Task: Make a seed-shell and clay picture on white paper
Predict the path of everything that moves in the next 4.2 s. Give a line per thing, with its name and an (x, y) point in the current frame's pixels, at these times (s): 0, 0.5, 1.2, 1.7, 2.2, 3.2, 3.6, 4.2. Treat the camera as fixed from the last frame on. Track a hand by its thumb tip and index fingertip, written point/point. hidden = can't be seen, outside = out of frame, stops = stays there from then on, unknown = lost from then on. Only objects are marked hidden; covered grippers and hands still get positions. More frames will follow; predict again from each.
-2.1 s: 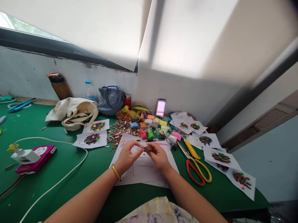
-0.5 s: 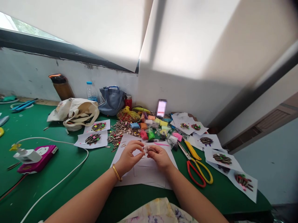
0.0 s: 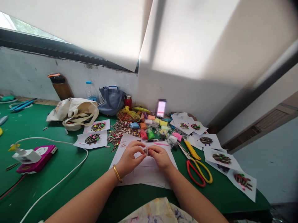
brown clay lump: (148, 151) (149, 147) (148, 147) (148, 148) (147, 150) (145, 149) (142, 159) (142, 159)
clear plastic clay wrapper: (146, 151) (146, 146) (145, 146) (146, 147) (146, 148) (145, 147) (141, 161) (142, 159)
left hand: (146, 155)/(144, 156) (141, 148)/(141, 150) (142, 148)/(140, 150) (142, 148)/(140, 148) (145, 150)/(143, 151) (140, 144)/(137, 148) (147, 151)/(147, 147) (146, 150)/(144, 150)
right hand: (148, 151)/(147, 150) (149, 152)/(148, 143) (150, 149)/(149, 144) (148, 151)/(148, 145) (150, 148)/(147, 145) (147, 152)/(151, 144) (146, 154)/(145, 148) (148, 152)/(149, 155)

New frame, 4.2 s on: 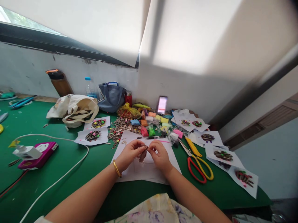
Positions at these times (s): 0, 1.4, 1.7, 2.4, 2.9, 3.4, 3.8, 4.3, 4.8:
right hand: (149, 149)/(149, 152) (148, 148)/(148, 154) (153, 144)/(153, 151) (150, 146)/(150, 154) (148, 148)/(149, 153) (149, 148)/(149, 155) (145, 151)/(145, 159) (151, 145)/(152, 155) (151, 146)/(152, 155)

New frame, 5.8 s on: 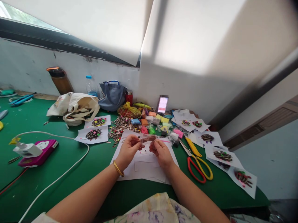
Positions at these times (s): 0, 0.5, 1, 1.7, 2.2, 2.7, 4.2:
brown clay lump: (150, 139) (148, 142) (149, 143) (149, 143) (149, 146) (147, 147) (145, 142)
clear plastic clay wrapper: (146, 138) (147, 141) (147, 142) (148, 143) (148, 146) (148, 147) (147, 142)
left hand: (143, 142)/(139, 141) (145, 148)/(145, 140) (144, 146)/(145, 144) (145, 146)/(145, 143) (147, 148)/(147, 145) (148, 149)/(149, 146) (145, 144)/(146, 139)
right hand: (155, 141)/(152, 143) (153, 143)/(152, 140) (154, 142)/(153, 141) (155, 142)/(155, 144) (153, 143)/(153, 148) (149, 147)/(151, 149) (151, 144)/(153, 144)

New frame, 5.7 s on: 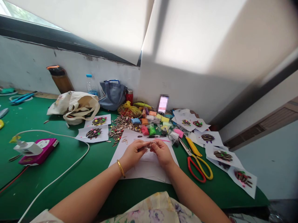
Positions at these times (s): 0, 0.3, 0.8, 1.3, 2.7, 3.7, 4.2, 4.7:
left hand: (146, 149)/(151, 142) (146, 147)/(148, 141) (146, 147)/(147, 144) (147, 146)/(148, 144) (147, 146)/(147, 149) (145, 146)/(145, 147) stops
right hand: (152, 144)/(150, 144) (152, 143)/(149, 143) (149, 146)/(146, 144) (150, 148)/(150, 136) (150, 148)/(150, 140) (151, 145)/(149, 142) (152, 143)/(149, 142) (151, 144)/(148, 145)

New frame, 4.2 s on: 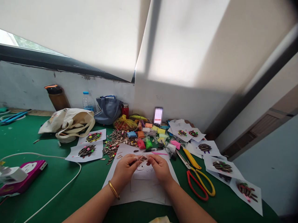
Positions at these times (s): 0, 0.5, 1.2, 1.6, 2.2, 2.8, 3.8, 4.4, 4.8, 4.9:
brown clay lump: (142, 159) (143, 159) (143, 159) (139, 158) (132, 154) (133, 154) hidden hidden hidden hidden
clear plastic clay wrapper: (145, 159) (144, 159) (146, 158) (148, 159) (153, 152) (172, 145) hidden hidden hidden hidden
left hand: (141, 161)/(142, 160) (142, 162)/(144, 162) (141, 161)/(143, 159) (140, 160)/(140, 157) (135, 154)/(135, 153) (134, 152)/(136, 154) (154, 157)/(150, 147) (151, 162)/(146, 150) (156, 163)/(151, 152) (153, 162)/(153, 155)
right hand: (149, 159)/(145, 157) (148, 160)/(145, 161) (150, 159)/(148, 161) (153, 156)/(153, 157) (157, 152)/(157, 152) (172, 146)/(174, 143) (118, 205)/(115, 167) (127, 190)/(123, 160) (120, 210)/(114, 175) (128, 194)/(124, 162)

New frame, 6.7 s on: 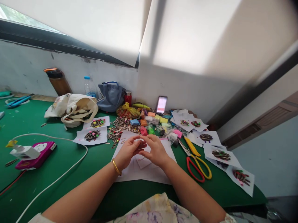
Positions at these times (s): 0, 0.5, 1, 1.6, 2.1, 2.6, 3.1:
brown clay lump: (142, 144) (145, 149) (146, 150) stops
left hand: (142, 140)/(142, 137) (148, 149)/(147, 149) (148, 150)/(147, 149) (146, 148)/(144, 144) (147, 150)/(147, 149) (146, 149)/(145, 146) (145, 148)/(144, 146)
right hand: (141, 150)/(141, 138) (142, 157)/(143, 142) (146, 152)/(144, 148) (146, 153)/(144, 148) (145, 153)/(145, 148) (146, 152)/(147, 150) (147, 152)/(145, 149)

